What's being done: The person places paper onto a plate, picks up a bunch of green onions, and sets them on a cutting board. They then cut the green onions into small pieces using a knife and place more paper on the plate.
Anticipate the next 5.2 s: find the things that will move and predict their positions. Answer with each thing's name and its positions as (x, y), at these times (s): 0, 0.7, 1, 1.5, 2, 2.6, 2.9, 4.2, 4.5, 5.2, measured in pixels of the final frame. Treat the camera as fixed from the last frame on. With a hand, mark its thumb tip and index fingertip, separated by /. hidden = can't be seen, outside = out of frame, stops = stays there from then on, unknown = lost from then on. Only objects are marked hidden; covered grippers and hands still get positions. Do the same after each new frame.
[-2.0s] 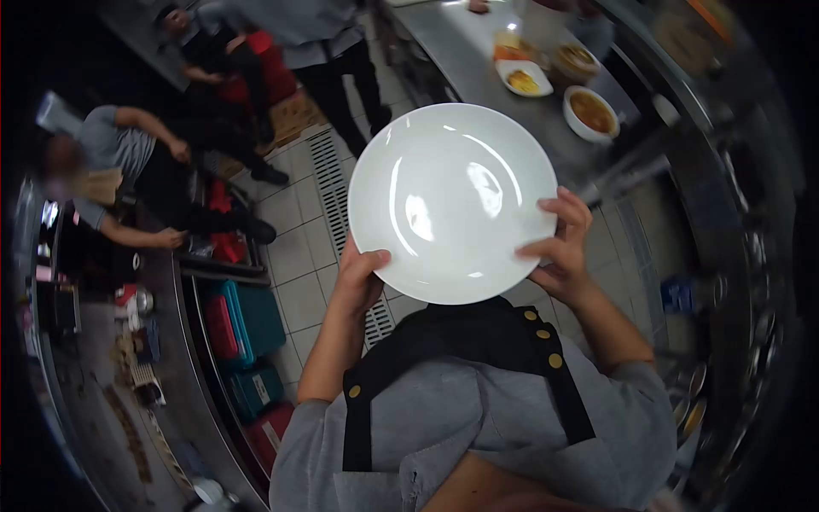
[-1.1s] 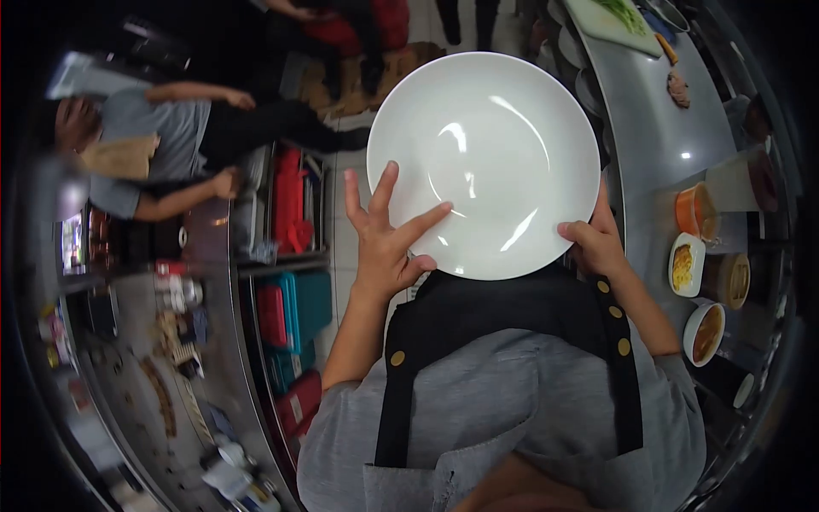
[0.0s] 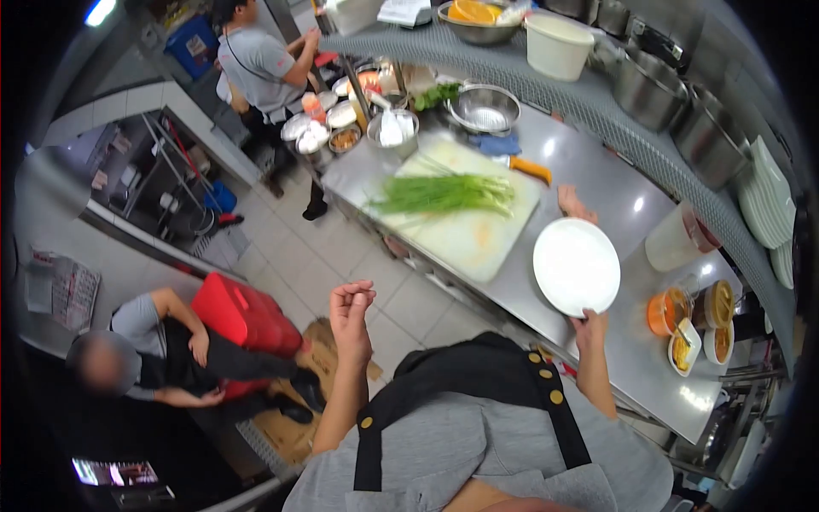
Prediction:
white paper sheet: hidden outside outside (476, 130) (534, 226) (559, 241) (564, 250) (598, 264) (585, 243) (627, 212)
white paper sheet: hidden outside outside (487, 149) (534, 240) (580, 291) (587, 296) (584, 270) stops
left hand: (356, 295)/(356, 287) outside outside (449, 167)/(451, 157) (504, 247)/(521, 217) (565, 222)/(576, 208) (567, 220)/(577, 205) (616, 250)/(610, 244) (614, 221)/(611, 216) (584, 211)/(599, 203)
right hand: (584, 312)/(597, 298) (539, 354)/(555, 360) (550, 361)/(565, 364) (450, 223)/(502, 197) (514, 252)/(524, 247) (599, 305)/(598, 303) (607, 303)/(607, 301) (610, 288)/(630, 276) (617, 270)/(621, 260) (635, 281)/(638, 277)

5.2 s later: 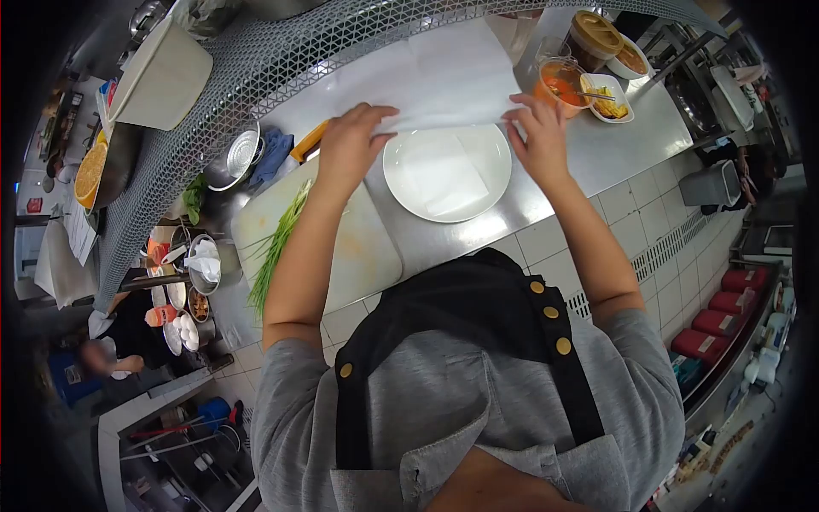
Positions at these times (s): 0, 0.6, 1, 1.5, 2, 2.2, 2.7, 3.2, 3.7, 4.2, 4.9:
white paper sheet: (429, 83) (445, 142) (450, 151) (446, 154) (451, 159) stops
white paper sheet: (450, 173) (457, 184) (483, 235) (544, 201) (516, 191) (509, 195) (496, 185) (502, 187) (485, 140) (441, 98) (441, 172)
left hand: (389, 133)/(393, 109) (420, 190)/(425, 172) (440, 193)/(436, 189) (475, 202)/(474, 159) (517, 199)/(505, 186) (510, 192)/(502, 188) (494, 193)/(492, 192) (469, 181)/(461, 137) (429, 100)/(433, 93) (370, 99)/(382, 77) (380, 159)/(386, 158)
right hand: (512, 123)/(511, 118) (458, 225)/(455, 204) (506, 248)/(500, 231) (573, 212)/(569, 201) (522, 198)/(526, 200) (503, 205)/(513, 203) (513, 195)/(517, 196) (540, 173)/(545, 171) (538, 138)/(538, 119) (531, 142)/(530, 135) (495, 166)/(502, 158)

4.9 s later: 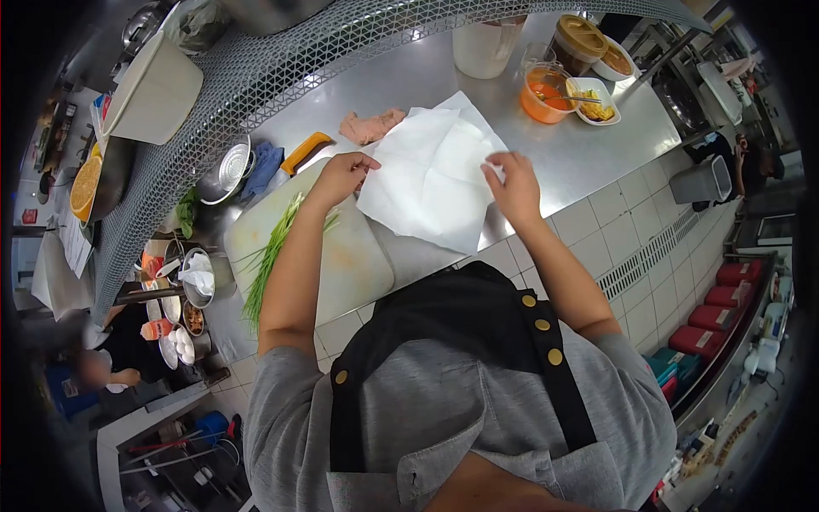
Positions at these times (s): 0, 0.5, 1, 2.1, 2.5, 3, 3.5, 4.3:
white paper sheet: (467, 134) (467, 134) (467, 134) (427, 158) (430, 165) stops
bunch of green onions: (271, 256) (271, 256) (271, 256) (271, 256) (270, 252) (262, 261) (258, 284) (251, 284)
left hand: (369, 170)/(374, 169) (377, 188)/(384, 166) (367, 157)/(367, 142) (422, 193)/(422, 164) (305, 240)/(275, 209) (306, 246)/(289, 227) (289, 246)/(295, 226) (279, 241)/(285, 227)
right hand: (482, 173)/(489, 166) (491, 152)/(498, 146) (496, 155)/(507, 131) (459, 186)/(449, 157) (394, 220)/(387, 210) (318, 265)/(327, 257) (282, 229)/(283, 228) (281, 235)/(280, 228)

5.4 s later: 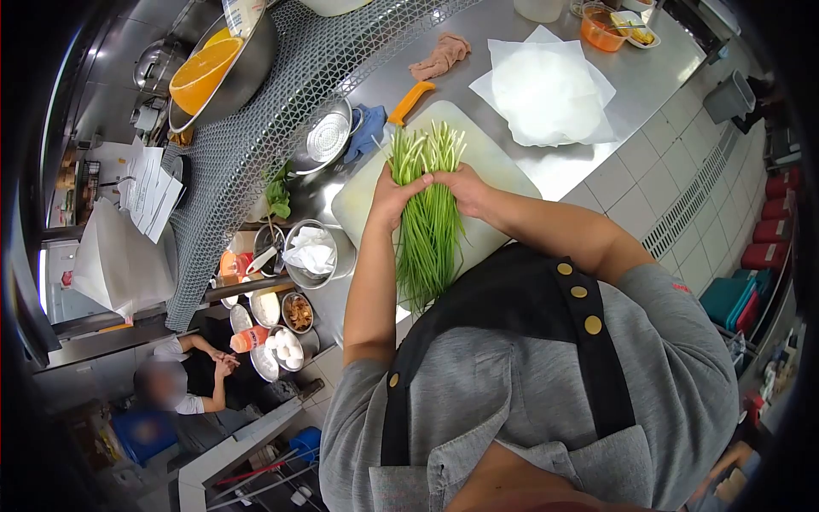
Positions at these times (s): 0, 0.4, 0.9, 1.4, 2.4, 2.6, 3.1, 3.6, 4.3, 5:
bunch of green onions: (417, 214) (390, 221) (364, 233) (383, 221) (385, 217) (402, 217) (395, 171) (464, 203) (452, 203) (452, 205)
bunch of green onions: (442, 209) (451, 202) (649, 108) (611, 99) (623, 84) stops
left hand: (426, 176)/(409, 156) (379, 173)/(367, 166) (349, 184)/(331, 176) (384, 185)/(371, 175) (395, 185)/(375, 181) (385, 175)/(361, 174) (308, 167)/(314, 169) (415, 194)/(406, 198) (352, 218)/(357, 208) (356, 234)/(353, 222)
right hand: (426, 172)/(422, 168) (441, 159)/(442, 161) (633, 68)/(635, 67) (596, 62)/(603, 59) (576, 40)/(577, 18) (525, 92)/(519, 76) (534, 152)/(522, 155) (537, 159)/(540, 153) (424, 238)/(410, 200) (427, 243)/(408, 204)

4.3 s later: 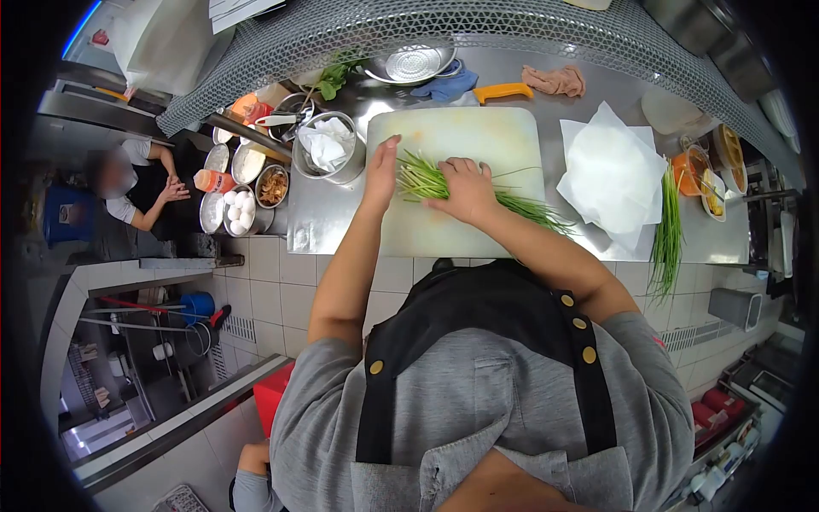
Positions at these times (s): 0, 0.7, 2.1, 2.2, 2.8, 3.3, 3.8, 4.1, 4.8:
bunch of green onions: (473, 195) (473, 196) (497, 214) (497, 214) (497, 214) (497, 214) (498, 208) (499, 207) (505, 204)
knife with orange handle: (480, 93) (480, 93) hidden hidden (557, 120) (429, 169) (382, 157) (423, 178) (400, 178)
left hand: (388, 142)/(396, 138) (381, 158)/(383, 146) (450, 216)/(451, 204) (422, 228)/(423, 216) (547, 187)/(547, 173) (430, 172)/(433, 172) (371, 190)/(365, 185) (396, 213)/(393, 201) (386, 217)/(380, 213)
right hand: (431, 204)/(444, 166) (431, 210)/(440, 167) (489, 98)/(490, 83) (494, 93)/(493, 77) (584, 159)/(583, 139) (453, 232)/(453, 195) (449, 222)/(475, 172) (451, 203)/(458, 177) (450, 207)/(447, 191)

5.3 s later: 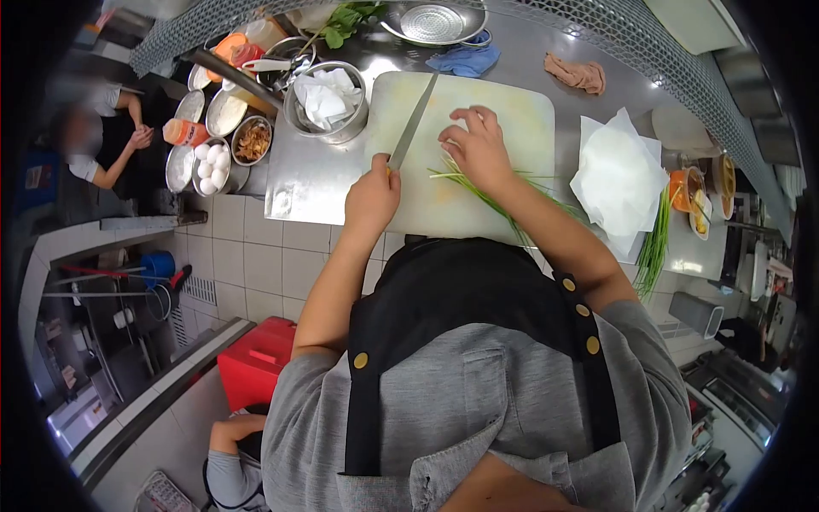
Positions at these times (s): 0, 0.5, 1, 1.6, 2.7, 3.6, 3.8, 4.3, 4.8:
bunch of green onions: (499, 195) (499, 195) (499, 195) (499, 195) (507, 179) (518, 188) stops
knife with orange handle: (408, 133) (400, 144) (388, 151) (391, 154) (435, 134) (451, 147) (454, 146) (451, 149) (441, 151)
left hand: (393, 175)/(384, 163) (389, 187)/(379, 179) (383, 198)/(371, 189) (385, 204)/(372, 195) (408, 181)/(404, 161) (422, 195)/(415, 183) (424, 194)/(418, 181) (422, 196)/(416, 185) (415, 201)/(408, 191)
right hand: (447, 155)/(447, 140) (448, 149)/(447, 146) (541, 63)/(547, 65) (504, 106)/(516, 75) (462, 182)/(489, 138) (469, 182)/(471, 159) (470, 180)/(475, 153) (469, 175)/(472, 158) (463, 179)/(472, 149)

